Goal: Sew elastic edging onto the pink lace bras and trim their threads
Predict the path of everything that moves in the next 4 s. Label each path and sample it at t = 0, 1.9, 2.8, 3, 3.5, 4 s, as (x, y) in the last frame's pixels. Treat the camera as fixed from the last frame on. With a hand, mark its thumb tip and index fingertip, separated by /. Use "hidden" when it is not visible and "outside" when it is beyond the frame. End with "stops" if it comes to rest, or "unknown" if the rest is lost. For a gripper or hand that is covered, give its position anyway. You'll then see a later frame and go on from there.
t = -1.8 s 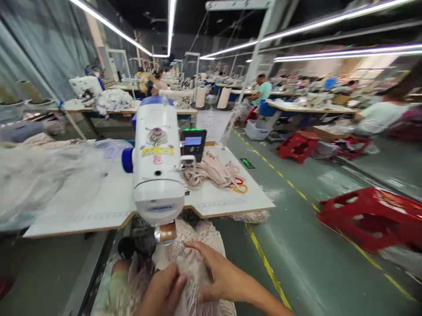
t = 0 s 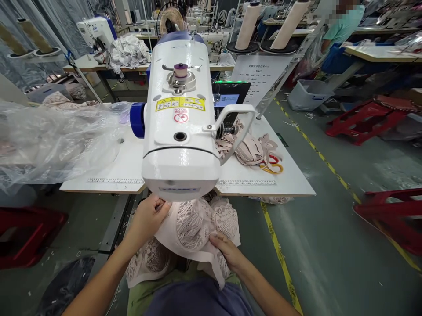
pink lace bra: (193, 232) (192, 223) (195, 224) (201, 223) (190, 236) (188, 227)
left hand: (167, 203)/(157, 214) (168, 196)/(156, 205) (167, 197)/(167, 199) (167, 215)/(169, 205) (178, 213)/(174, 221) (166, 200)/(165, 204)
right hand: (209, 234)/(204, 241) (190, 201)/(193, 200) (218, 206)/(214, 204) (233, 206)/(231, 207) (190, 214)/(196, 223) (186, 200)/(195, 208)

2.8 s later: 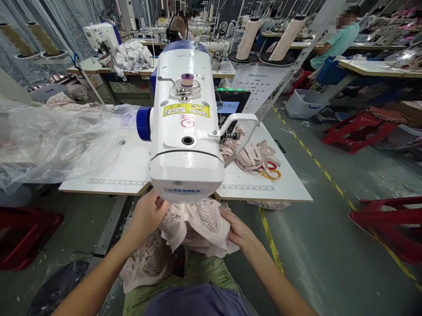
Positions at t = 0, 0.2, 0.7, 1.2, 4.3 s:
pink lace bra: (194, 226) (201, 226) (190, 238) (188, 229) (226, 217)
pink lace bra: (146, 262) (146, 262) (146, 262) (146, 262) (187, 297)
left hand: (168, 199)/(167, 201) (168, 217)/(170, 207) (179, 215)/(174, 223) (166, 202)/(165, 206) (179, 260)/(174, 273)
right hand: (218, 209)/(214, 208) (233, 210)/(230, 210) (190, 216)/(196, 226) (186, 202)/(195, 211) (205, 310)/(215, 315)

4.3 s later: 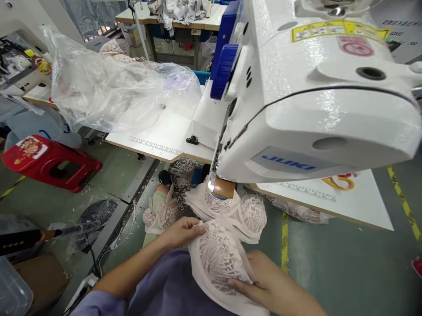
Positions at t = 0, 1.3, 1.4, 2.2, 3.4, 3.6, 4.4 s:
pink lace bra: (221, 263) (226, 208) (226, 208) (236, 215) (234, 204) (236, 204) (228, 202)
left hand: (205, 228)/(195, 236) (209, 174)/(201, 181) (209, 174)/(201, 181) (204, 173)/(201, 176) unknown
right hand: (227, 277)/(236, 284) (232, 179)/(231, 173) (232, 182)/(230, 172) (258, 227)/(247, 232) (233, 187)/(233, 189) (234, 182)/(234, 184) (246, 185)/(233, 173)

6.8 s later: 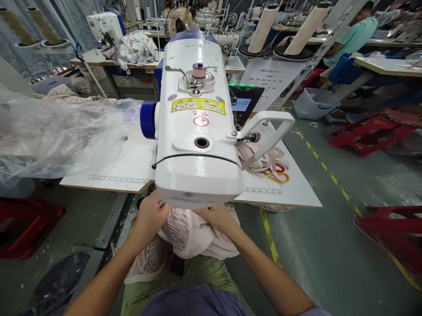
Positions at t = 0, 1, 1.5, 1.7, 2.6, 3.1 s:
pink lace bra: (193, 233) (192, 238) (197, 246) (190, 241) stops
pink lace bra: (149, 260) (149, 260) (149, 260) (149, 260) (115, 313) outside
left hand: (169, 200)/(171, 201) (154, 240)/(155, 218) (157, 245)/(157, 233) (124, 251)/(122, 250) (135, 275)/(135, 288) (197, 258)/(194, 266)
right hand: (191, 206)/(201, 214) (226, 229)/(233, 240) (222, 227)/(225, 209) (205, 237)/(209, 224) (142, 300)/(143, 294) (228, 295)/(214, 260)

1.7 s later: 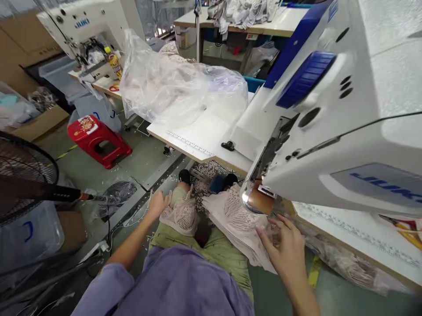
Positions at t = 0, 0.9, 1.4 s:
pink lace bra: (180, 215) (178, 230) (322, 297)
left hand: (171, 195)/(169, 193) (175, 215)/(172, 223) (259, 240)/(248, 244)
right hand: (258, 229)/(265, 221) (175, 233)/(176, 231) (296, 294)/(277, 255)

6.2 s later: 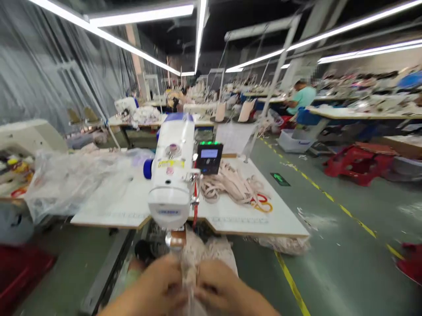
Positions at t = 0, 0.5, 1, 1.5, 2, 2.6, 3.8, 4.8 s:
pink lace bra: (189, 281) (182, 261) (185, 258) (185, 261) (184, 260) (189, 281) (182, 259) (191, 266)
left hand: (184, 298)/(174, 300) (170, 236)/(163, 242) (167, 230)/(162, 234) unknown
right hand: (191, 292)/(198, 297) (183, 242)/(189, 245) (183, 232)/(186, 232) (199, 235)/(192, 231) (199, 259)/(195, 254) (212, 266)/(208, 256) (181, 233)/(188, 241) (201, 245)/(204, 254)

